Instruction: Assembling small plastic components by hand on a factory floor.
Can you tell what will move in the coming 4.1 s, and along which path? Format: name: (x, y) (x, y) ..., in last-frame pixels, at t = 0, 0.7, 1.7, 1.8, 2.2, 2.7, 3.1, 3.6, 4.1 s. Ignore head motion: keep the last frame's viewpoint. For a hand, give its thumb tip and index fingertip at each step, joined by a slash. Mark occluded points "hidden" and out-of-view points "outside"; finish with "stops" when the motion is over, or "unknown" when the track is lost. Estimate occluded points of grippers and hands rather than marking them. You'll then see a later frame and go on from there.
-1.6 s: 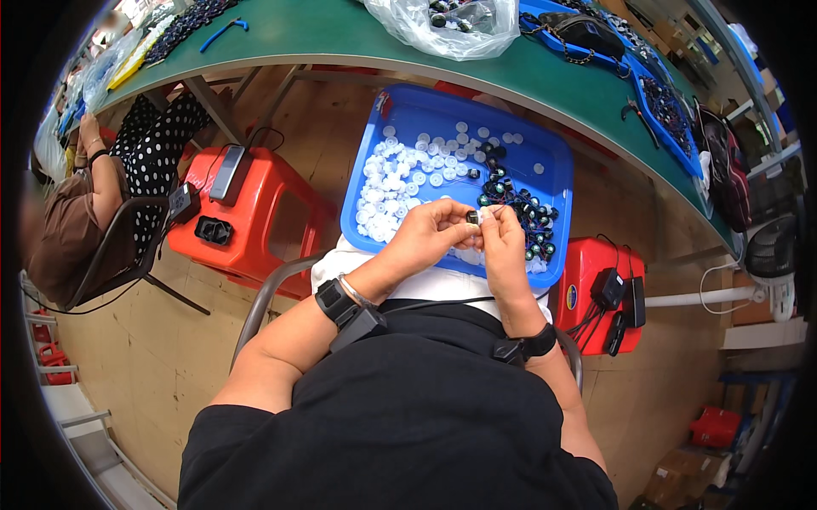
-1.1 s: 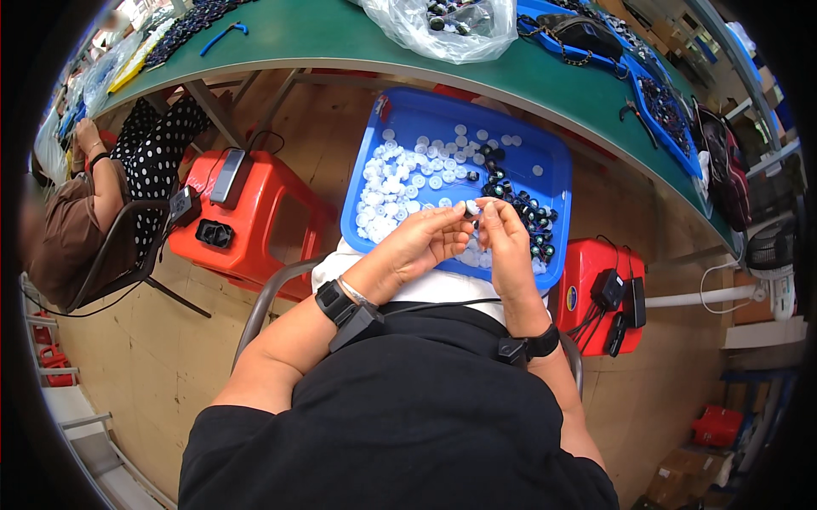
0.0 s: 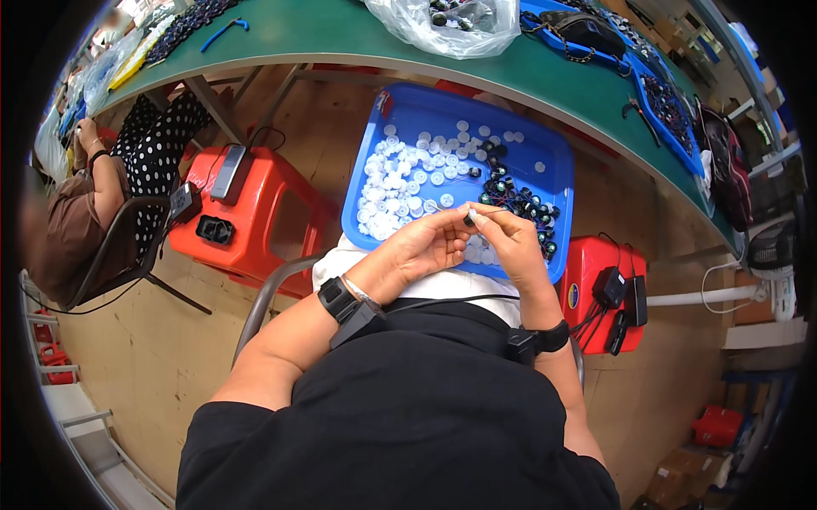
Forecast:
white round plastic cap: hidden hidden hidden hidden hidden (449, 199) (448, 197) (473, 196) (476, 233)
left hand: (462, 206)/(468, 222) (461, 206)/(475, 222) (461, 202)/(472, 218) (462, 205)/(473, 222) (487, 109)/(495, 135) (462, 132)/(462, 127) (445, 198)/(449, 191) (458, 185)/(474, 194) (478, 237)/(480, 227)
right hand: (479, 218)/(471, 206) (467, 225)/(476, 208) (464, 228)/(472, 214) (464, 232)/(470, 219) (512, 193)/(516, 181) (482, 219)/(477, 210) (489, 208)/(487, 203) (496, 206)/(489, 205) (496, 204)/(487, 203)

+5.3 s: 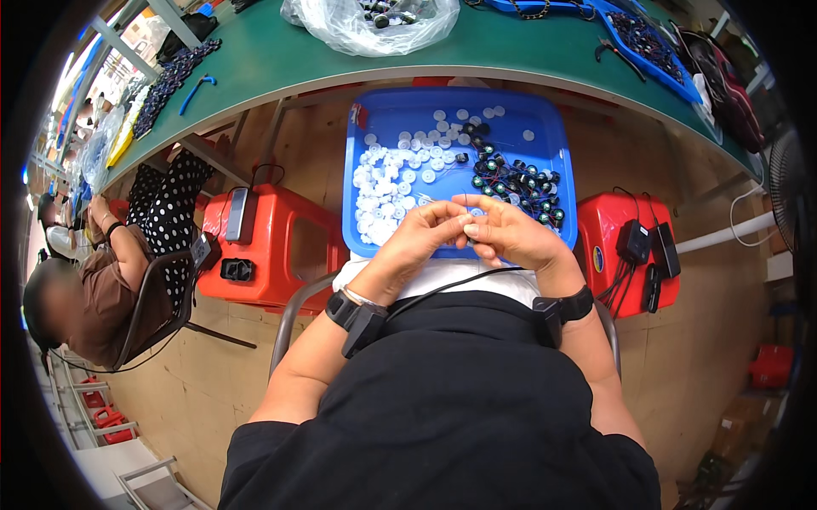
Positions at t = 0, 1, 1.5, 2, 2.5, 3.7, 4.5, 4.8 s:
white round plastic cap: (467, 218) (446, 199) (436, 196) (446, 198) (449, 199) stops
black round wired component: (471, 238) (491, 220) (501, 210) (499, 216) (500, 217) (498, 217) (495, 217) (489, 216)
left hand: (466, 221)/(472, 223) (448, 199)/(454, 192) (426, 182)/(436, 180) (435, 192)/(451, 185) (438, 193)/(453, 185) (448, 201)/(458, 189) stops
right hand: (470, 226)/(456, 207) (468, 212)/(472, 217) (474, 203)/(475, 207) (477, 207)/(480, 208) (478, 207)/(482, 211) (473, 208)/(478, 209) (473, 209)/(477, 210) (469, 209)/(472, 205)

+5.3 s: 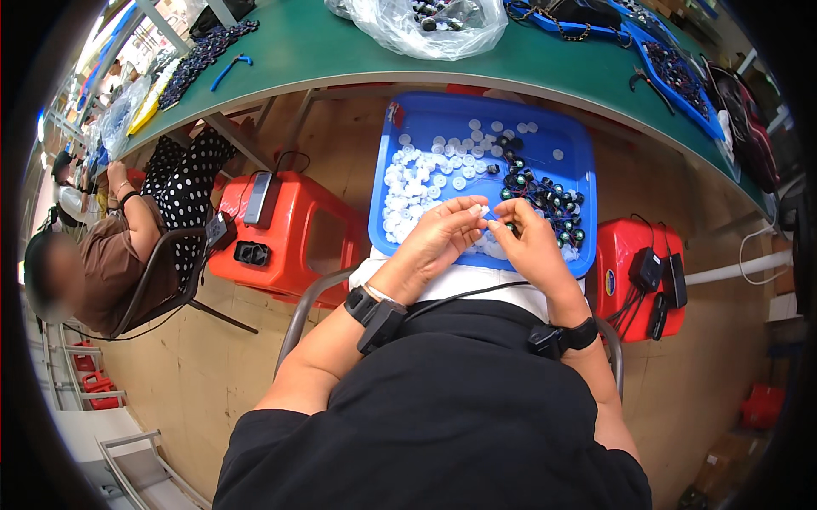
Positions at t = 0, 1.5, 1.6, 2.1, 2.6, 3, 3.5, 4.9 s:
white round plastic cap: (480, 210) (487, 214) (488, 216) (493, 217) (499, 213) (495, 211) (501, 211) (491, 206)
black round wired component: (511, 228) (509, 223) (508, 220) (503, 220) (496, 221) (496, 218) (493, 210) (491, 212)
left hand: (476, 208)/(483, 202) (485, 216)/(489, 207) (487, 219)/(490, 210) (494, 229)/(492, 203) (487, 210)/(494, 215) (490, 217)/(496, 216) (493, 221)/(493, 209) (478, 201)/(495, 218)
right hand: (496, 222)/(499, 216) (495, 219)/(495, 214) (496, 217)/(498, 209) (500, 211)/(502, 212) (504, 206)/(511, 206) (501, 205)/(509, 206) (507, 204)/(499, 207) (485, 222)/(492, 207)

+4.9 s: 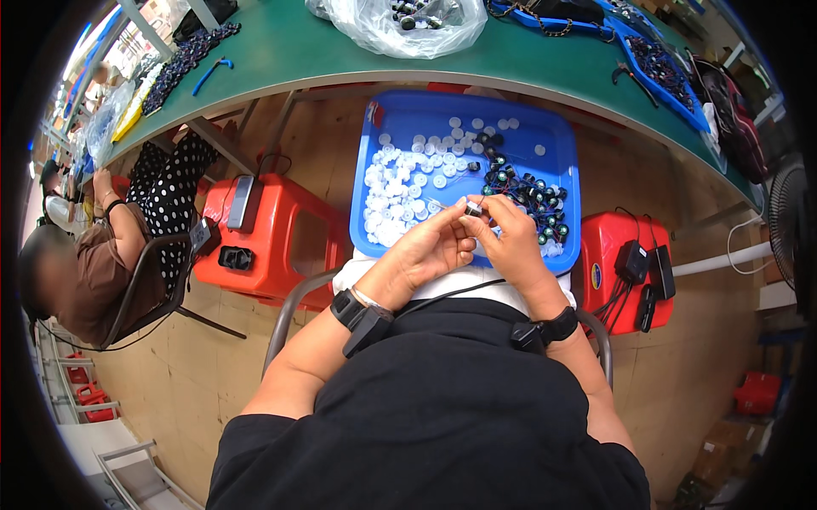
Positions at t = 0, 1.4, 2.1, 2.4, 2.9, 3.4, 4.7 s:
black round wired component: hidden hidden (488, 196) (488, 196) (489, 194) (492, 195) (518, 218)
left hand: (460, 199)/(477, 216) (447, 147)/(445, 142) (472, 168)/(485, 162) (661, 365)/(703, 382) (661, 479)/(700, 460) outside (458, 192)/(472, 186)
right hand: (467, 220)/(474, 205) (478, 180)/(476, 175) (498, 172)/(495, 173) (505, 175)/(499, 173) (501, 179)/(496, 179) (508, 180)/(500, 182) (493, 205)/(495, 206)

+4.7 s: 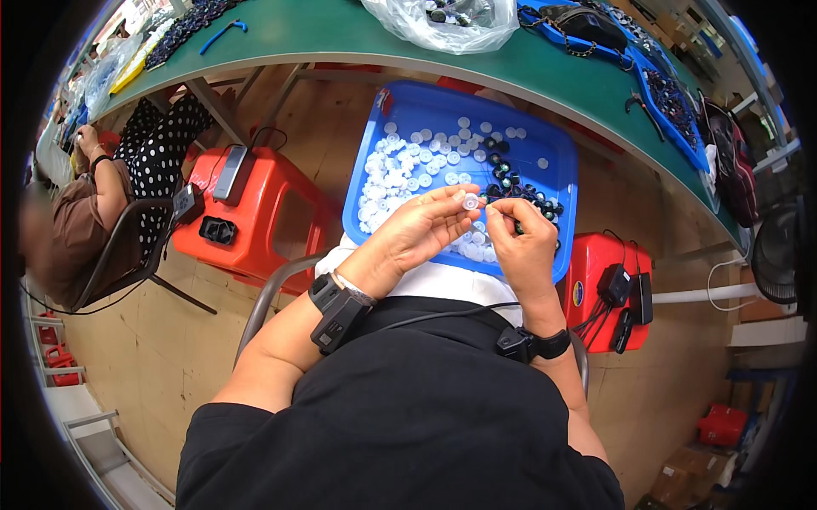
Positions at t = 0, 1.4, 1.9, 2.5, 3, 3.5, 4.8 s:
black round wired component: (517, 227) (509, 229) (497, 226) (495, 235) (498, 227) stops

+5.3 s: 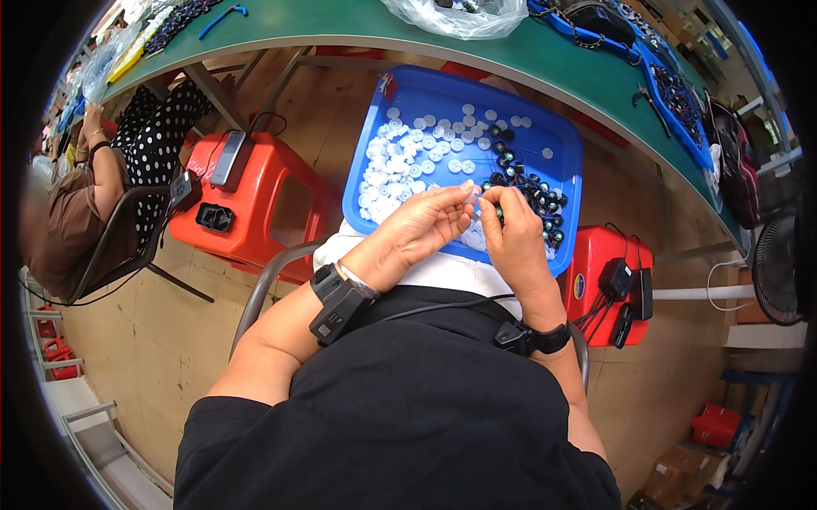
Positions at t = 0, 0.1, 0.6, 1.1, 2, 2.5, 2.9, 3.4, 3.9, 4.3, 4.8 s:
black round wired component: (499, 213) (498, 213) (499, 213) (497, 216) (489, 206) (488, 205) (485, 198) stops
white round plastic cap: (475, 193) (473, 193) (476, 194) (475, 197) (475, 203) (484, 202) (488, 198) (487, 196) (492, 195) stops
left hand: (465, 184)/(473, 190) (465, 184)/(472, 190) (466, 186)/(474, 193) (468, 188)/(475, 195) (478, 207)/(478, 195) (486, 215)/(482, 184) (481, 203)/(485, 206) (480, 205)/(486, 202) (481, 205)/(484, 196) (479, 212)/(479, 200) (481, 213)/(480, 202)
right hand: (485, 204)/(491, 203) (484, 205)/(490, 202) (486, 206)/(492, 205) (484, 203)/(489, 204) (480, 204)/(485, 191) (490, 193)/(490, 192) (497, 190)/(499, 192) (497, 190)/(501, 191) (496, 190)/(490, 196) (493, 194)/(493, 201) (493, 196)/(496, 205)

